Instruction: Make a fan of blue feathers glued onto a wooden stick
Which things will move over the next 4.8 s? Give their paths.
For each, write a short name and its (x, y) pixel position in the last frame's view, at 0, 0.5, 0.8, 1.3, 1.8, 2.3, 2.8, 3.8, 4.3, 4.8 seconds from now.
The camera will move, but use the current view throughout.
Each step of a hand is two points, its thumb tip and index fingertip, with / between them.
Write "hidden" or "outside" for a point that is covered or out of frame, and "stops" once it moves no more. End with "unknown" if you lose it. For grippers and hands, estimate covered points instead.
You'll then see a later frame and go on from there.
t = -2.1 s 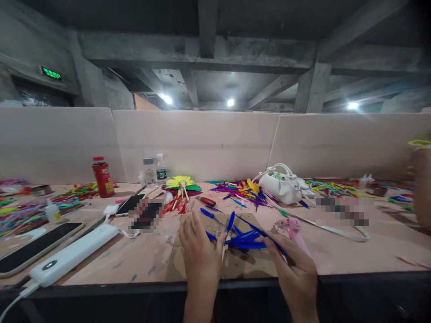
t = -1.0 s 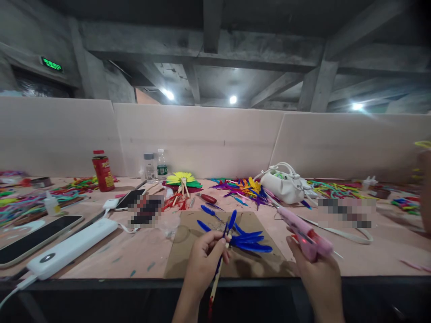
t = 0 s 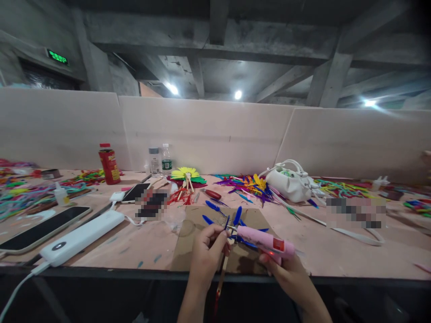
pink hot glue gun: (267, 242) (266, 242) (267, 242) (268, 242) (269, 241) (270, 241) (271, 240) (309, 226) (305, 236) (305, 231)
blue feather: (226, 227) (226, 227) (227, 227) (227, 227) (228, 227) (228, 227) (228, 227) (226, 246) (227, 254) (260, 266)
left hand: (229, 231)/(230, 238) (230, 231)/(231, 238) (230, 232)/(231, 239) (231, 232)/(231, 240) (229, 233)/(230, 241) (229, 233)/(230, 240) (229, 233)/(232, 241) (232, 239)/(239, 230) (233, 237)/(239, 238) (239, 250)/(256, 240)
right hand: (258, 252)/(257, 252) (257, 250)/(255, 249) (257, 250)/(259, 256) (257, 249)/(256, 250) (257, 249)/(257, 252) (258, 248)/(259, 255) (259, 248)/(261, 258) (302, 232)/(303, 232) (301, 240)/(309, 238) (263, 252)/(247, 242)

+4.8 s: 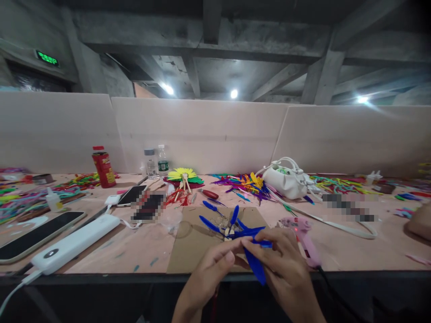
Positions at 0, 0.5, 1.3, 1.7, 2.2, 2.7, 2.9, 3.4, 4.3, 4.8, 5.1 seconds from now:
blue feather fan on a wooden stick: (230, 232) (228, 229) (230, 237) (231, 238) (234, 239) (231, 237) (227, 233) (241, 240) (241, 240) (237, 235) (240, 237)
blue feather: (255, 265) (315, 249) (278, 245) (278, 244) (274, 244) (267, 236) (259, 221) (280, 232) (277, 227) (267, 220) (273, 227)
left hand: (234, 250)/(252, 240) (225, 241)/(228, 242) (231, 240)/(229, 252) (233, 242)/(233, 254) (237, 238)/(234, 248) (233, 235)/(229, 247) (231, 229)/(225, 240) (244, 236)/(238, 244) (243, 237)/(236, 243) (239, 230)/(234, 241) (242, 234)/(235, 244)
right hand: (258, 251)/(243, 242) (301, 242)/(303, 239) (265, 239)/(267, 237) (262, 239)/(266, 237) (263, 241)/(266, 238) (282, 233)/(278, 235) (284, 240)/(275, 226) (255, 235)/(257, 230) (252, 235)/(257, 231) (248, 233)/(247, 231) (248, 233)/(247, 232)

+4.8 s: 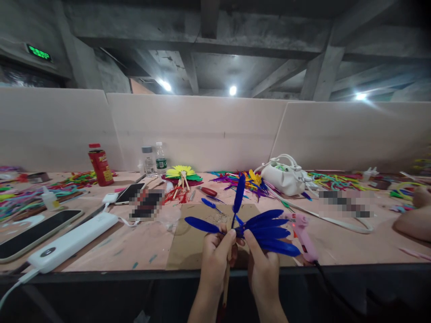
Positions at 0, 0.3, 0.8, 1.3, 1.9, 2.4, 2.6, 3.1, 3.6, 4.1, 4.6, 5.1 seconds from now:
blue feather: (265, 217) (272, 223) (268, 220) stops
right hand: (246, 230)/(245, 227) (246, 229)/(245, 229) (246, 228)/(243, 234) (245, 228)/(243, 232) (245, 228)/(244, 231) (244, 228)/(242, 232) (245, 228)/(243, 231) (244, 228)/(243, 232) (245, 228)/(243, 232) (245, 229)/(244, 228) (245, 230)/(243, 228) (257, 226)/(260, 219)

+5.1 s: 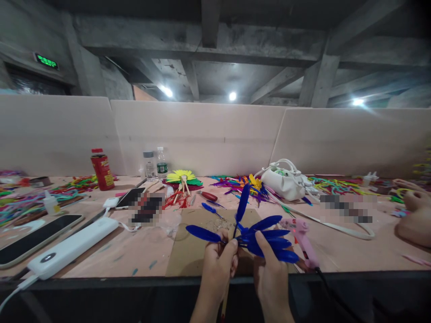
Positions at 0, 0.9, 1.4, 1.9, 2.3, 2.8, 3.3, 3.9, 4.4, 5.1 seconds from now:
blue feather fan on a wooden stick: (237, 239) (234, 236) (231, 235) (234, 237) (236, 240) (212, 227) (197, 224) (191, 222) (197, 222) (208, 224)
blue feather: (266, 223) (260, 217) (257, 215) (262, 219) (267, 225) (227, 201) (209, 198) (200, 194) (208, 195) (220, 196)
blue feather: hidden hidden hidden hidden hidden hidden (252, 237) (261, 230) (266, 235) (254, 232)
left hand: (239, 237)/(230, 244) (236, 233)/(230, 242) (234, 233)/(228, 241) (237, 236)/(231, 242) (240, 239)/(235, 246) (218, 227)/(207, 237) (203, 224)/(194, 232) (203, 220)/(197, 228) (216, 226)/(206, 230) (230, 235)/(219, 239)
right hand: (257, 231)/(261, 224) (259, 232)/(260, 230) (281, 236)/(277, 229) (247, 239)/(245, 235) (245, 242)/(247, 236) (292, 235)/(276, 228) (254, 238)/(251, 235) (271, 230)/(269, 234) (274, 229)/(279, 233) (239, 235)/(239, 235)

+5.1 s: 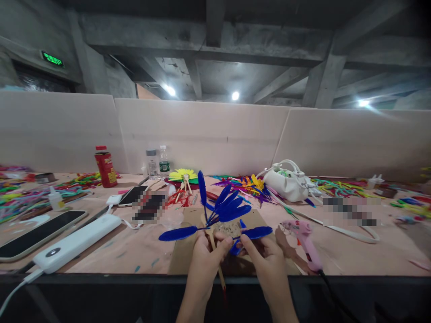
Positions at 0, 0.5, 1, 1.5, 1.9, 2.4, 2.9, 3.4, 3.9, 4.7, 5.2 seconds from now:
blue feather fan on a wooden stick: (210, 223) (204, 223) (208, 228) (213, 229) (222, 232) (221, 232) (218, 231) (210, 226) (214, 230) (232, 242) (242, 253)
blue feather: (223, 196) (215, 195) (221, 195) (230, 197) (246, 205) (244, 205) (239, 204) (224, 198) (222, 198) hidden hidden
blue feather: (257, 232) (281, 243) (260, 252) (241, 265) (241, 273) (238, 271) (234, 273) (236, 265) (242, 261) (312, 252) (286, 247)
left hand: (233, 235)/(221, 238) (222, 226)/(216, 232) (232, 235)/(223, 232) (238, 242)/(223, 237) (245, 254)/(230, 248) (241, 249)/(232, 246) (240, 248)/(229, 246) (235, 235)/(220, 235) (234, 231)/(221, 235) (236, 239)/(239, 255) (244, 252)/(244, 266)
right hand: (242, 234)/(241, 235) (266, 232)/(266, 230) (244, 242)/(249, 246) (242, 243)/(237, 237) (243, 243)/(240, 247) (244, 239)/(243, 245) (247, 238)/(246, 243) (268, 276)/(269, 284) (251, 267)/(242, 249) (296, 249)/(292, 243) (277, 244)/(281, 238)

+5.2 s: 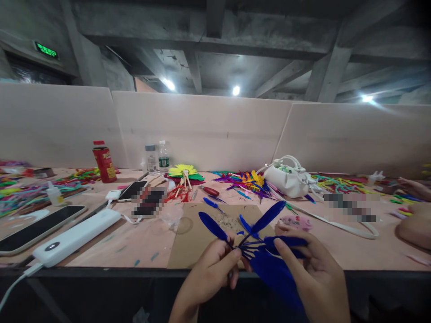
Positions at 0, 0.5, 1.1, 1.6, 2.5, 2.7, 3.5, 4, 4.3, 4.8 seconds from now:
blue feather fan on a wooden stick: (241, 249) (241, 248) (240, 247) (239, 247) (236, 238) (237, 241) (230, 228) (226, 221) (220, 218) (234, 227)
blue feather: (286, 242) (285, 243) (282, 243) (278, 242) (267, 231) (271, 236) (261, 243) (245, 238) (228, 240) (234, 265)
left hand: (244, 247)/(243, 261) (242, 246)/(242, 259) (240, 248)/(240, 254) (239, 247)/(237, 255) (238, 237)/(232, 250) (240, 240)/(235, 256) (233, 229)/(225, 231) (232, 231)/(234, 233) (230, 226)/(230, 231) (245, 248)/(243, 261)
right hand: (276, 240)/(280, 233) (275, 242)/(278, 236) (273, 240)/(274, 235) (271, 238)/(271, 230) (280, 232)/(276, 224) (270, 231)/(269, 229) (280, 242)/(286, 239) (252, 242)/(249, 241) (231, 250)/(234, 255) (240, 237)/(238, 231)

